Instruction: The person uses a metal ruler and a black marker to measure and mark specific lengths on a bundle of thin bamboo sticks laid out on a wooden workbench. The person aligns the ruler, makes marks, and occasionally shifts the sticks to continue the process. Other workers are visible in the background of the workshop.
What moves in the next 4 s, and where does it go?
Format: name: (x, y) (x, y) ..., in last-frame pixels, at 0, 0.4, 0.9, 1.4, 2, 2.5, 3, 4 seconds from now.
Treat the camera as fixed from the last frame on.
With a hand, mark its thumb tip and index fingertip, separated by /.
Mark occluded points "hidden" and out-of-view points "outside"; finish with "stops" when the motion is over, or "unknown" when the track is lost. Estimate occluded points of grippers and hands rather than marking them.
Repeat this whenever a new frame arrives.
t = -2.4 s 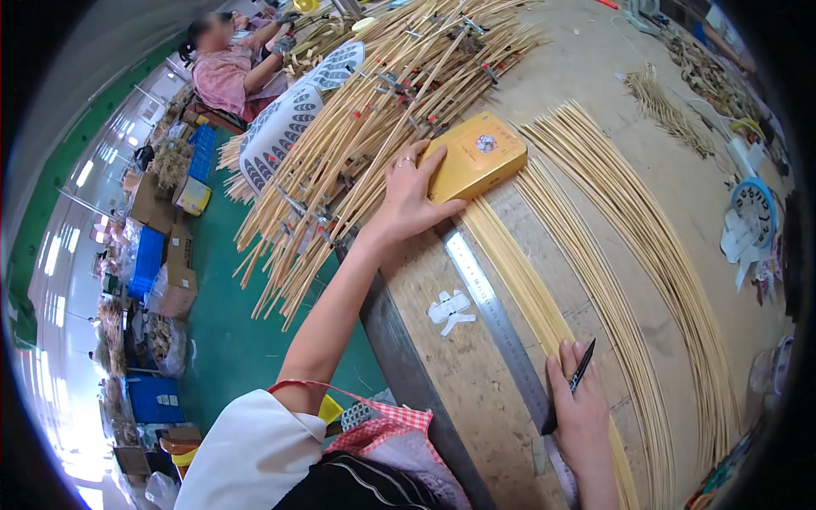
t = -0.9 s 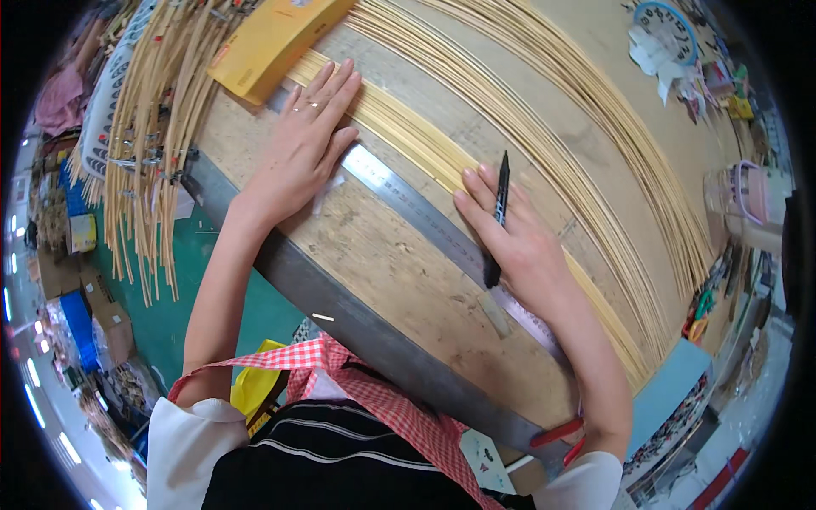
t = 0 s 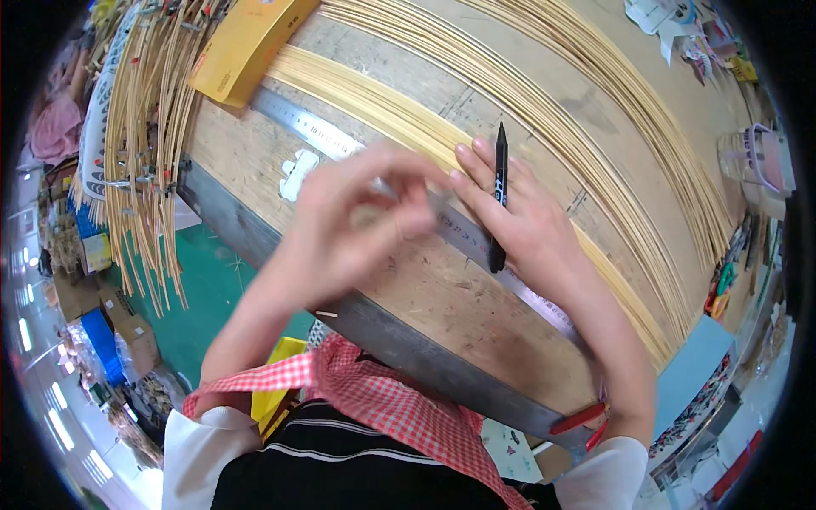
small grey metal strip: (436, 204) (431, 151) (421, 149) (424, 150) (428, 148) hidden hidden hidden
left hand: (431, 224)/(440, 183) (418, 146)/(422, 100) (407, 183)/(440, 120) (410, 187)/(439, 125) (413, 182)/(443, 125) (423, 179)/(448, 128) stops
right hand: (490, 212)/(459, 177) (488, 214)/(458, 179) (487, 218)/(455, 181) (486, 218)/(458, 183) (487, 220)/(458, 184) (493, 218)/(464, 181) (503, 217)/(466, 176) (503, 221)/(467, 178)

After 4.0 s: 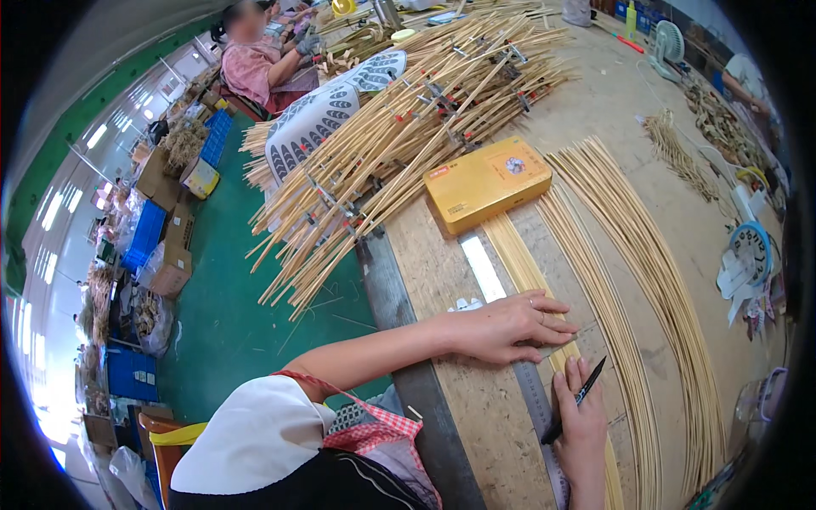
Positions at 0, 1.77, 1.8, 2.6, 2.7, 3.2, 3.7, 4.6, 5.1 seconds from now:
black marker pen: (576, 399) (606, 370) (605, 370) (605, 366) (608, 365) (618, 362) (641, 413) (585, 487) (591, 483)
right hand: (564, 415)/(561, 376) (579, 360)/(579, 351) (577, 360)/(577, 352) (576, 358)/(575, 351) (581, 355)/(578, 350) (597, 349)/(594, 341) (624, 392)/(636, 368) (580, 489)/(596, 460) (584, 486)/(601, 452)

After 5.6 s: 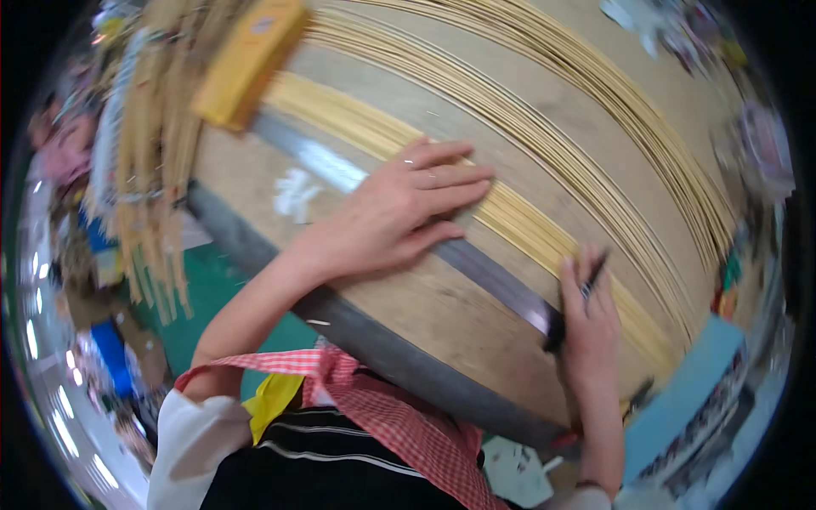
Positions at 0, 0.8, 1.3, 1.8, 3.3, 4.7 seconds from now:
black marker pen: (576, 300) (578, 302) (619, 331) (580, 308) (606, 358) (615, 348)
small grey metal strip: (466, 190) (529, 240) (529, 243) hidden (527, 239) (567, 280)
left hand: (456, 235)/(491, 182) (504, 271)/(547, 226) (507, 274)/(547, 228) unknown
right hand: (573, 304)/(569, 263) (563, 305)/(562, 264) (598, 315)/(602, 268) (556, 288)/(575, 254) (580, 344)/(593, 314) (604, 350)/(616, 320)

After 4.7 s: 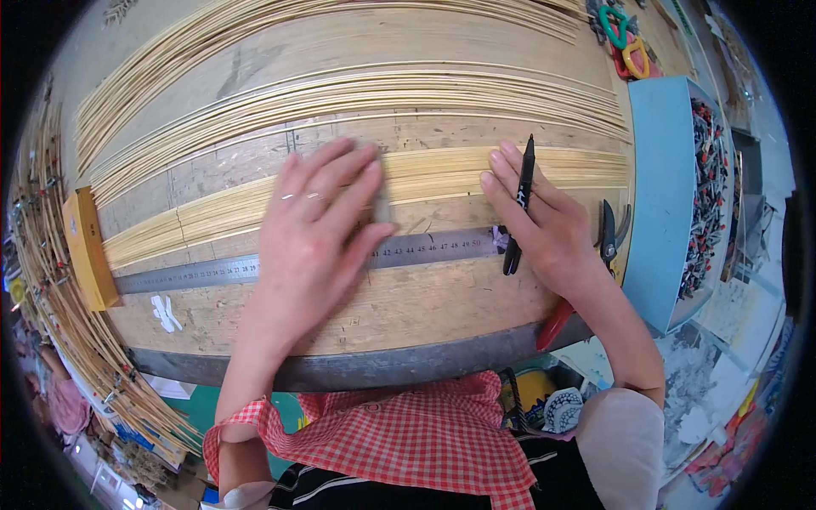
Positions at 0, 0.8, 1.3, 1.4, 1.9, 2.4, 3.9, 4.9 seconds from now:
black marker pen: (520, 204) (512, 205) (593, 214) (577, 225) (525, 207) (533, 246) (531, 160) (489, 124)
small grey metal strip: (381, 194) (462, 176) (460, 174) (461, 174) (461, 174) (468, 175) hidden (407, 297)
flat bundle of thin bamboo sticks: (325, 189) (325, 189) (325, 189) (325, 189) (325, 189) (325, 189) (294, 151) (299, 155)
left hand: (375, 229)/(380, 165) (448, 213)/(462, 155) (447, 212)/(459, 157) (447, 213)/(459, 156) (445, 213)/(460, 158) (453, 215)/(471, 158) (352, 284)/(347, 234) (248, 183)/(228, 139)
right hand: (513, 214)/(490, 177) (504, 214)/(489, 178) (551, 223)/(534, 149) (537, 232)/(528, 164) (498, 193)/(493, 156) (498, 229)/(498, 200) (510, 177)/(500, 126) (469, 163)/(456, 112)

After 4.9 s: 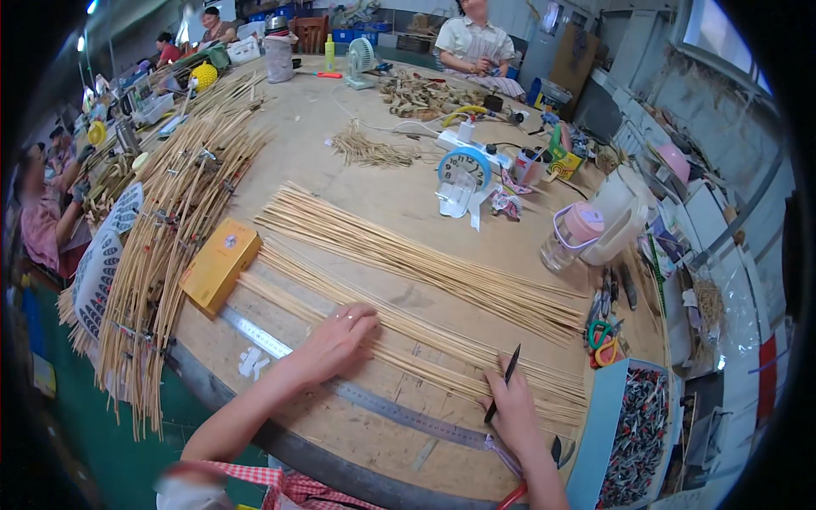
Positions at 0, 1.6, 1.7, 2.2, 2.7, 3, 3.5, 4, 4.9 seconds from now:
black marker pen: (502, 382) (444, 381) (441, 383) (536, 348) (485, 373) (452, 373) (403, 398) (497, 368) (566, 396)
flat bundle of thin bamboo sticks: (389, 354) (384, 322) stops
left hand: (370, 350)/(379, 322) (424, 408)/(417, 404) (423, 408)/(421, 403) (402, 426)/(403, 432) (397, 393)/(405, 380) (388, 397)/(394, 383) (362, 403)/(369, 422) (353, 305)/(375, 304) (166, 231)/(196, 276)
right hand: (484, 401)/(489, 372) (432, 395)/(431, 369) (430, 395)/(426, 369) (541, 331)/(522, 328) (510, 347)/(459, 369) (456, 354)/(428, 369) (369, 406)/(361, 400) (488, 361)/(481, 379) (561, 391)/(568, 405)

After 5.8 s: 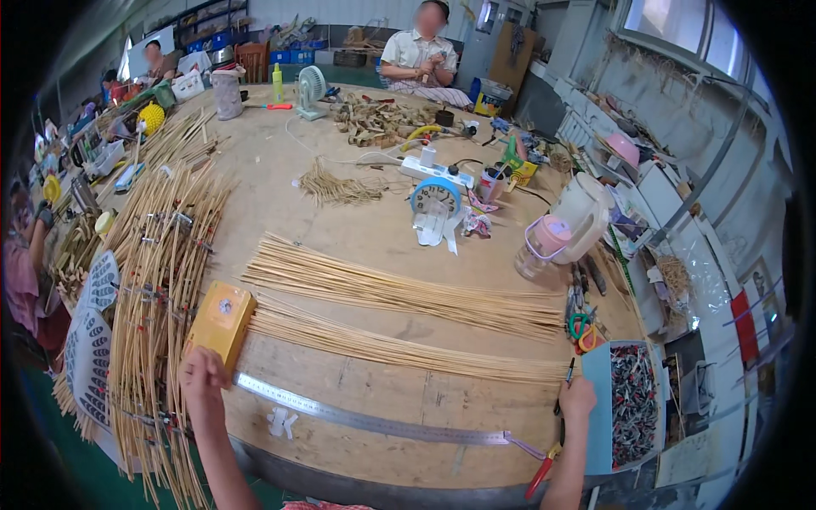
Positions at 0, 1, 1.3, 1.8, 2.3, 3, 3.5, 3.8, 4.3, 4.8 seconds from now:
pair of thin bamboo sticks: hidden hidden hidden hidden hidden hidden (451, 285) (450, 270) (499, 312) (282, 462)
left hand: (196, 352)/(211, 369) (292, 435)/(263, 414) (285, 432)/(261, 414) (284, 438)/(269, 421) (321, 483)/(323, 472) (347, 493)/(352, 487) (331, 490)/(341, 487) (329, 488)/(339, 483) (315, 483)/(314, 469) (322, 502)/(321, 481)
right hand: (564, 385)/(572, 390) (553, 371)/(557, 354) (561, 347)/(565, 334) (573, 337)/(578, 327) (674, 333)/(676, 301) (469, 294)/(466, 293) (480, 299)/(476, 294) (492, 292)/(484, 284) (540, 345)/(539, 343) outside

